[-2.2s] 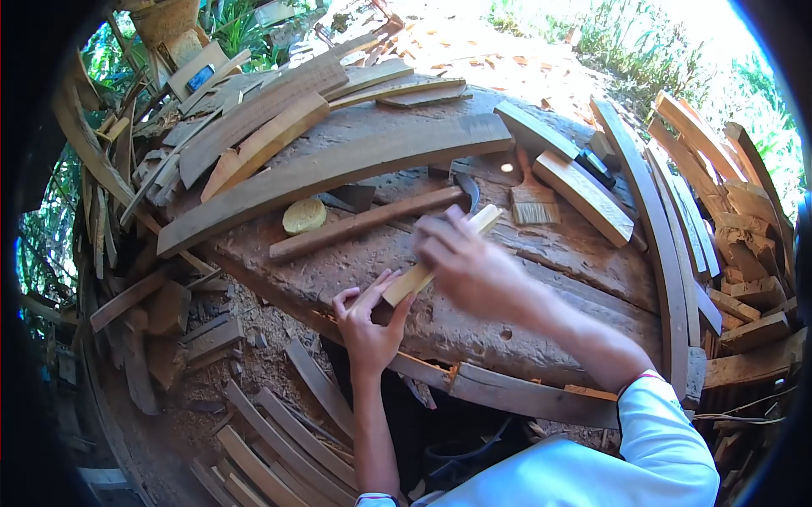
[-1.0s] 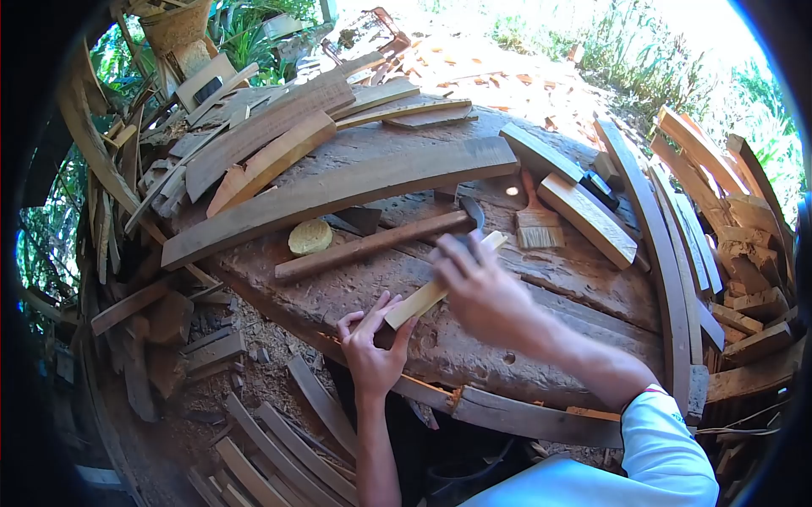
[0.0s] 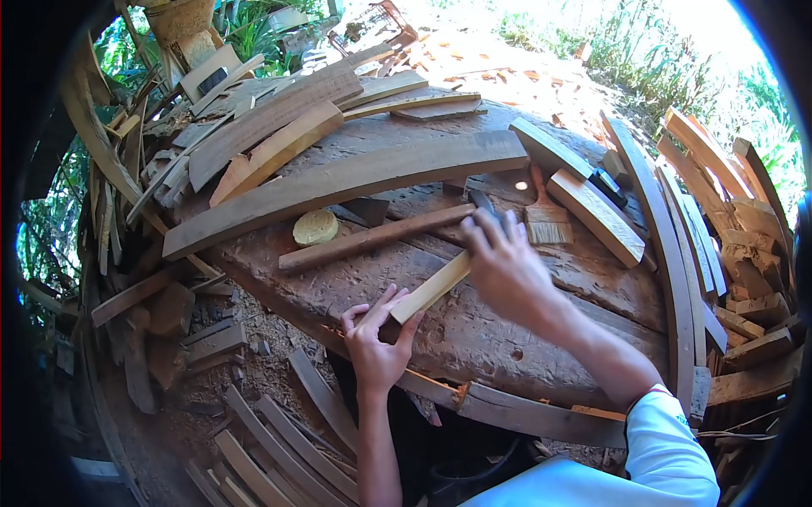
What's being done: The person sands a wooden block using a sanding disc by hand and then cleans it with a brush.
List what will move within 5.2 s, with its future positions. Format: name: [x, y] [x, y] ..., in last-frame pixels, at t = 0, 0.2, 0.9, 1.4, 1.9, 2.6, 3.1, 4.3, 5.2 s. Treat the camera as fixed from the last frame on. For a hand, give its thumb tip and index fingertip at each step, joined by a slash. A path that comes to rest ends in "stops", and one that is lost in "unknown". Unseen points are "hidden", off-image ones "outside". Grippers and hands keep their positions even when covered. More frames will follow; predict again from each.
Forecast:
black round sanding disc: [485, 223] [440, 267] [461, 236] [434, 273] [442, 262] [484, 209] [395, 229] [390, 245] [390, 245]
wooden-handled paintbrush: [546, 212] [546, 212] [546, 212] [546, 212] [546, 212] [546, 212] [546, 212] [531, 192] [456, 237]
right hand: [475, 278]/[462, 238] [454, 310]/[428, 274] [464, 286]/[448, 250] [449, 316]/[429, 289] [459, 307]/[430, 269] [484, 240]/[462, 211] [406, 260]/[378, 235] [519, 220]/[523, 195] [458, 267]/[463, 253]

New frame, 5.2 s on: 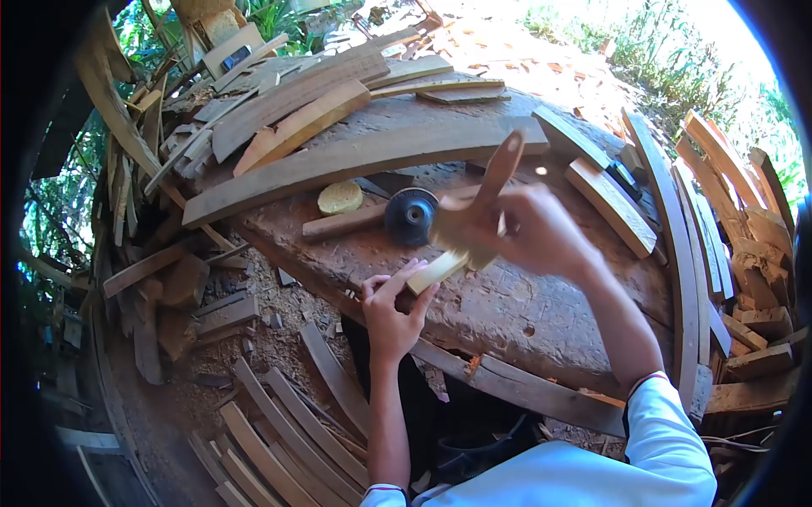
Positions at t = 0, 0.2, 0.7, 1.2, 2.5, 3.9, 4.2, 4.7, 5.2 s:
pale wooden block: [459, 259] [459, 256] [465, 249] [451, 265] [475, 248] [460, 261] [463, 260] [465, 258] [469, 255]
wooden-handled paintbrush: [480, 209] [485, 210] [452, 242] [470, 221] [424, 273] [502, 205] [467, 233] [503, 203] [500, 194]
right hand: [480, 237]/[484, 225] [480, 230]/[489, 230] [464, 257]/[474, 251] [472, 250]/[481, 238] [434, 289]/[413, 249] [494, 233]/[483, 205] [479, 244]/[462, 203] [508, 227]/[494, 188] [497, 220]/[488, 197]

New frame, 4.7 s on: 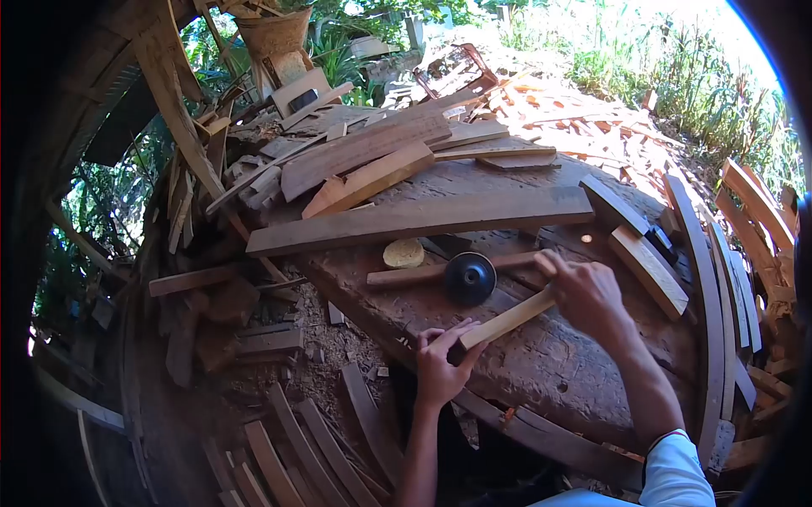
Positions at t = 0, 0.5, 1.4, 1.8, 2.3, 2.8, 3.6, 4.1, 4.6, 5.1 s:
wooden-handled paintbrush: [549, 271] [548, 263] [498, 322] [513, 291] [535, 281] [550, 269] [519, 302] [535, 276] [553, 268] [530, 277]
right hand: [553, 293]/[542, 256] [543, 286]/[537, 264] [499, 346]/[471, 307] [526, 309]/[512, 276] [550, 294]/[539, 261] [552, 295]/[535, 258] [523, 325]/[507, 282] [552, 293]/[543, 267] [545, 301]/[538, 273] [527, 308]/[520, 288]

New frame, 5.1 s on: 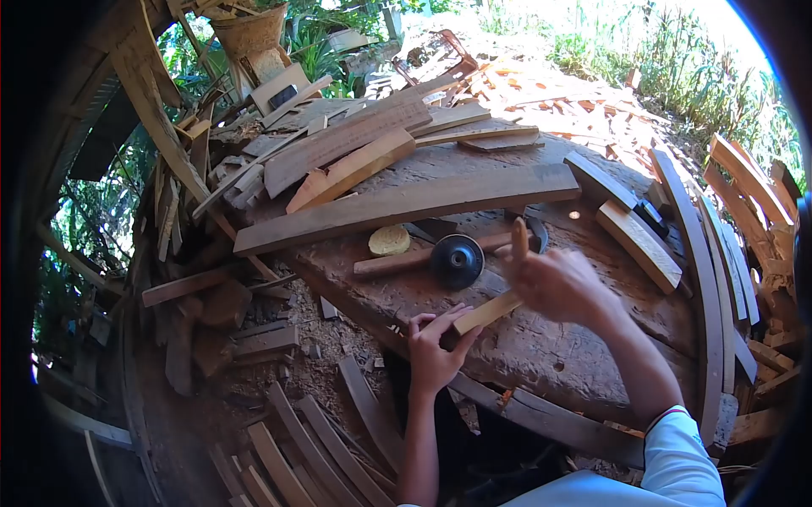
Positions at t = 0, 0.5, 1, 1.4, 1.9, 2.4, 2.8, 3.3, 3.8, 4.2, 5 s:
wooden-handled paintbrush: [518, 256] [505, 279] [492, 301] [514, 272] [526, 253] [534, 239] [495, 286] [480, 311] [487, 291] [528, 245] [478, 317]
right hand: [517, 287]/[508, 268] [508, 302]/[493, 268] [498, 319]/[471, 285] [535, 287]/[518, 255] [537, 276]/[525, 247] [538, 264]/[534, 244] [496, 309]/[482, 287] [485, 311]/[472, 276] [488, 315]/[484, 300] [536, 269]/[530, 239] [483, 321]/[471, 293]

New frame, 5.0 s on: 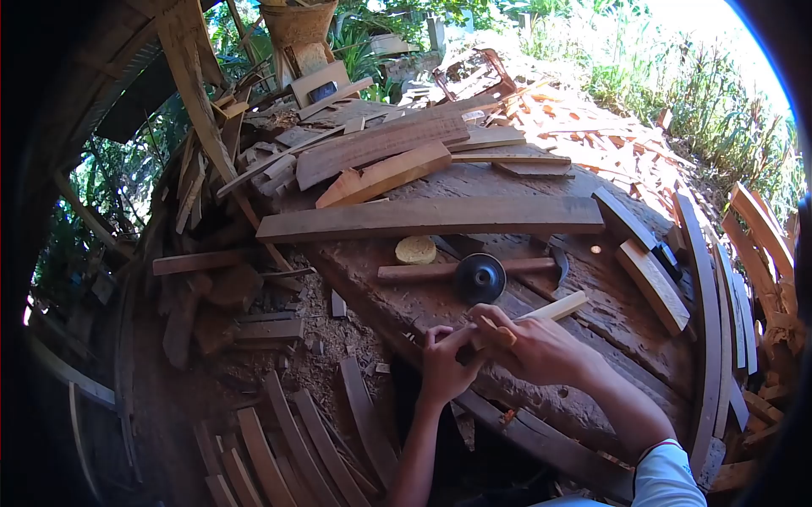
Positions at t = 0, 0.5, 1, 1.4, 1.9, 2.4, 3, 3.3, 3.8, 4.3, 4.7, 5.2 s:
pale wooden block: [533, 318] [520, 327] [527, 323] [514, 328] [530, 321] [504, 337] [506, 333] [502, 333] stops
wooden-handled paintbrush: [495, 336] [515, 304] [582, 263] [539, 288] [468, 329] [483, 315] [493, 313] [525, 327] [488, 303] [493, 308] [541, 320] [512, 317]
left hand: [490, 347]/[482, 329] [493, 346]/[485, 327] [494, 347]/[486, 328] [515, 348]/[487, 303] [484, 330]/[483, 302] [496, 325]/[501, 299] [502, 316]/[507, 297] [511, 329]/[521, 305] [486, 312]/[490, 293] [504, 312]/[507, 292] [539, 330]/[546, 309] [508, 321]/[517, 298]
right hand: [499, 340]/[492, 311] [531, 316]/[532, 281] [570, 274]/[577, 247] [522, 317]/[523, 280] [568, 326]/[568, 294] [539, 365]/[549, 347] [542, 358]/[555, 341] [541, 356]/[552, 338] [548, 359]/[550, 342] [544, 357]/[544, 338] stops

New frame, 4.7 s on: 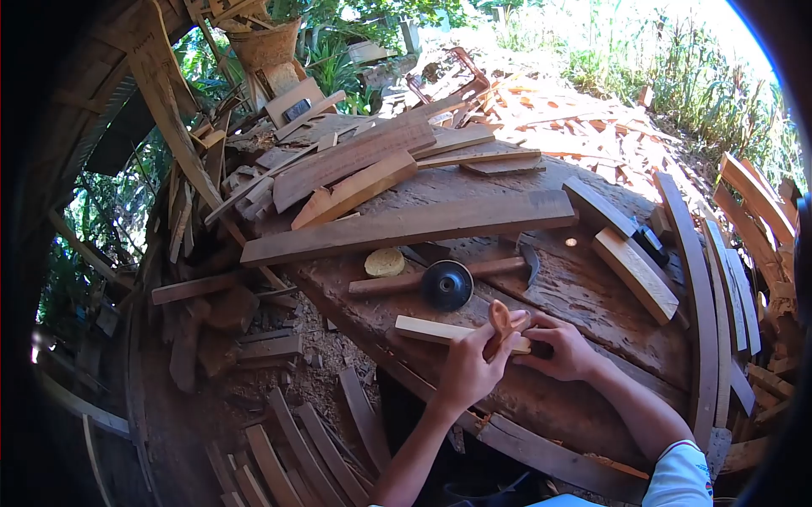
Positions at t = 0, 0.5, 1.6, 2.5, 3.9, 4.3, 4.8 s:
wooden-handled paintbrush: [505, 324] [475, 323] [426, 303] [494, 326] [506, 327] [396, 305] [428, 298]
left hand: [504, 334]/[510, 312] [471, 328]/[479, 303] [442, 303]/[438, 279] [489, 335]/[497, 308] [513, 331]/[506, 326] [416, 302]/[405, 303] [444, 305]/[431, 315]

